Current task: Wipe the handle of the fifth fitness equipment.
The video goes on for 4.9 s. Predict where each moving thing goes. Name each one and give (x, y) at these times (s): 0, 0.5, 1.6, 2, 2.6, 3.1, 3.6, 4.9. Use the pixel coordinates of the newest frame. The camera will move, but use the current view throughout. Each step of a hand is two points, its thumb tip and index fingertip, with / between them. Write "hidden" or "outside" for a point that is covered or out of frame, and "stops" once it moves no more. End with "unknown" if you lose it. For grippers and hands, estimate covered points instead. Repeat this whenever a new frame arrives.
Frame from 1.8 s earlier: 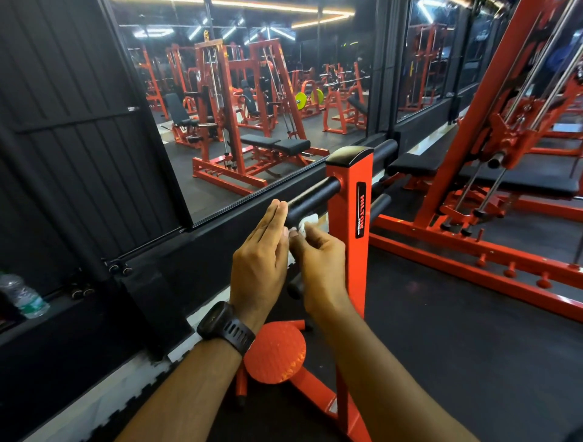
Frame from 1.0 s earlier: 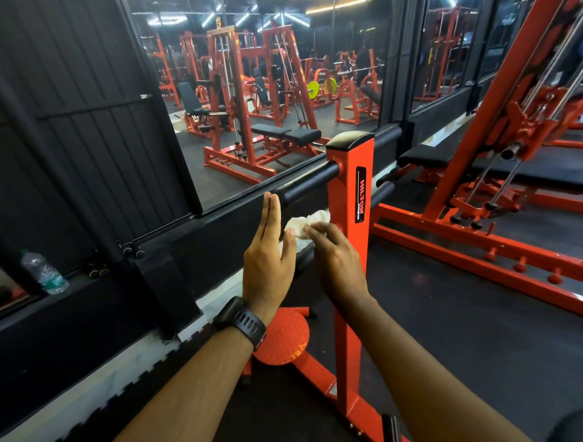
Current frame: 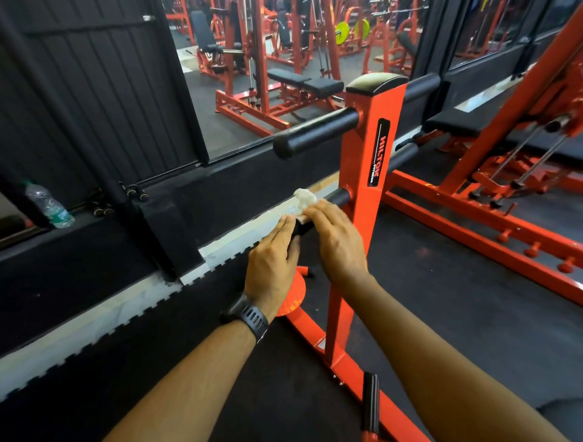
crumpled white wipe: (305, 201) (301, 194) (339, 189) (336, 187) (318, 199) (327, 189) (305, 197) (325, 198)
right hand: (316, 222)/(307, 210) (316, 216)/(309, 207) (334, 205)/(330, 199) (333, 197)/(331, 194) (317, 217)/(307, 205) (341, 203)/(327, 204) (324, 217)/(305, 203) (320, 214)/(324, 198)

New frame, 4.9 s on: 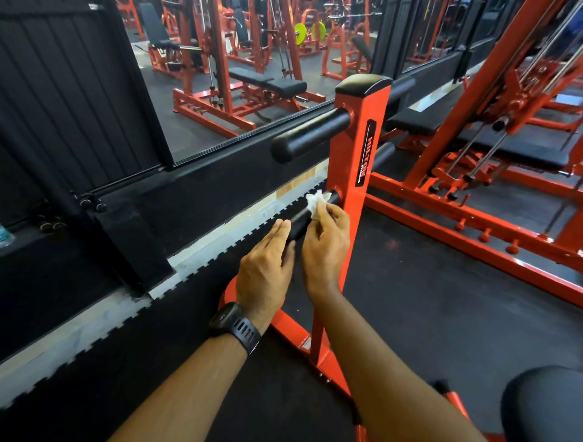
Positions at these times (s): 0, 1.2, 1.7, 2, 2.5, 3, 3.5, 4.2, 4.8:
crumpled white wipe: (317, 201) (331, 214) (312, 205) (286, 215) (302, 207) (319, 199) (325, 187) (324, 197) (317, 206)
right hand: (313, 218)/(315, 202) (323, 220)/(322, 216) (306, 239)/(296, 215) (314, 225)/(292, 215) (318, 205)/(303, 207) (325, 211)/(321, 196) (326, 199)/(327, 204) (325, 196)/(330, 203) (320, 216)/(316, 205)

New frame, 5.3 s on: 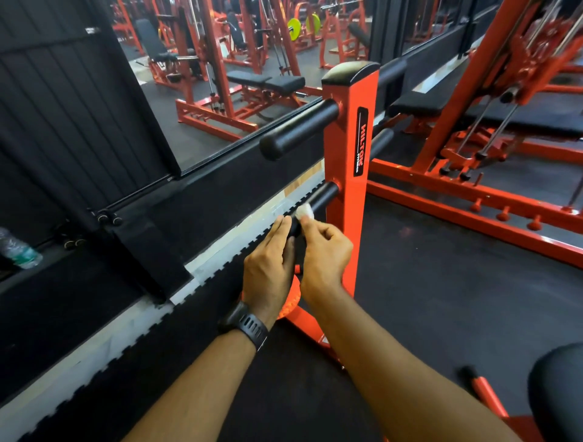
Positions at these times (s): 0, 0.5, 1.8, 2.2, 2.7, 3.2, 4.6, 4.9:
crumpled white wipe: (304, 212) (305, 212) (304, 199) (320, 189) (324, 208) (317, 222) (310, 183) (305, 188)
right hand: (306, 212)/(302, 225) (316, 221)/(305, 211) (324, 201)/(302, 195) (325, 203)/(321, 191) (320, 215)/(306, 217) (309, 228)/(299, 235) (327, 204)/(311, 188) (323, 216)/(302, 197)

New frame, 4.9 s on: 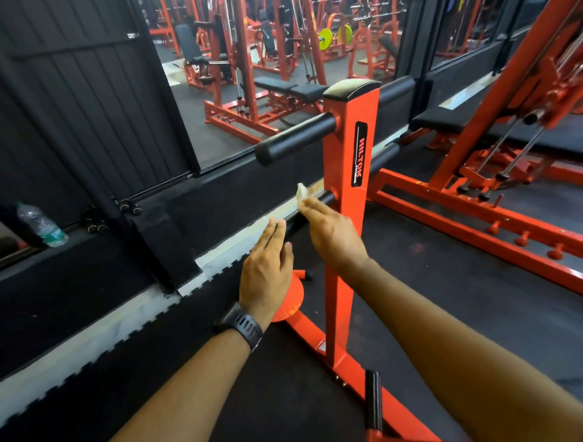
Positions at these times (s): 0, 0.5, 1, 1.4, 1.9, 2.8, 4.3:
crumpled white wipe: (302, 193) (362, 223) outside hidden hidden outside (422, 133)
left hand: (287, 244)/(282, 220) (368, 238)/(367, 222) outside unknown
right hand: (317, 221)/(299, 201) (378, 243)/(378, 224) outside unknown

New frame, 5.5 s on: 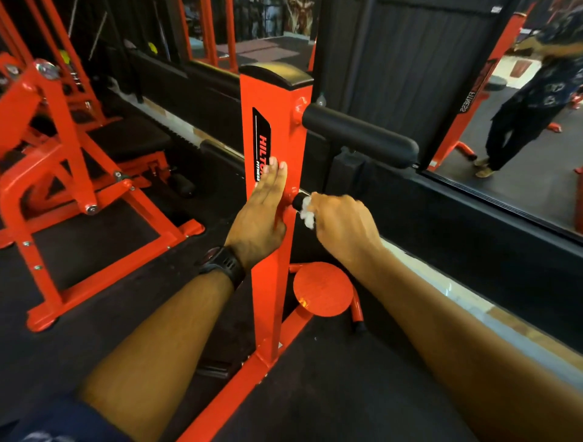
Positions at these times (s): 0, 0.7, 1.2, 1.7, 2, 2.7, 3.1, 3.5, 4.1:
crumpled white wipe: (308, 212) (316, 219) (307, 219) (300, 204) (305, 198) (313, 198) (312, 210) (293, 207) hidden
left hand: (275, 218)/(278, 164) (283, 209)/(279, 167) (281, 210)/(280, 169) (278, 211)/(280, 169) (282, 210)/(280, 169) (282, 209)/(279, 167) (281, 210)/(280, 170) (281, 211)/(278, 169) (277, 216)/(279, 169)
right hand: (315, 210)/(307, 211) (327, 219)/(334, 200) (316, 224)/(315, 213) (314, 213)/(303, 200) (316, 196)/(305, 199) (322, 197)/(315, 199) (323, 210)/(315, 208) (304, 222)/(301, 219) (316, 220)/(309, 202)

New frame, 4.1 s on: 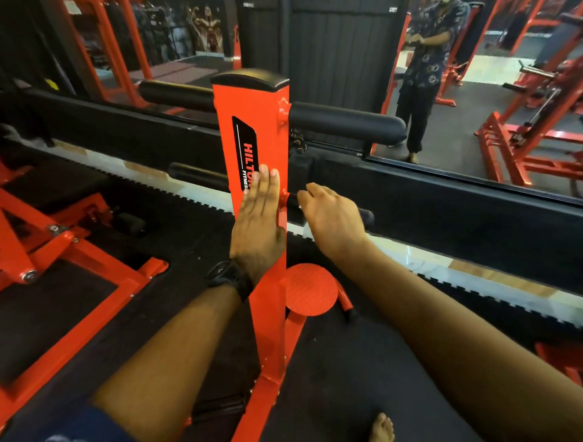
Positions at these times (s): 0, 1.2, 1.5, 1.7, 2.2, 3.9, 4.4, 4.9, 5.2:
crumpled white wipe: hidden hidden hidden hidden hidden hidden hidden (315, 224) (288, 215)
left hand: (273, 218)/(268, 170) (275, 227)/(265, 173) (277, 231)/(265, 174) (277, 231)/(267, 173) (277, 224)/(267, 174) (276, 226)/(271, 174) unknown
right hand: (316, 212)/(303, 196) (348, 208)/(332, 206) (347, 224)/(333, 211) (343, 222)/(332, 217) (339, 225)/(323, 206) (318, 216)/(318, 191) unknown

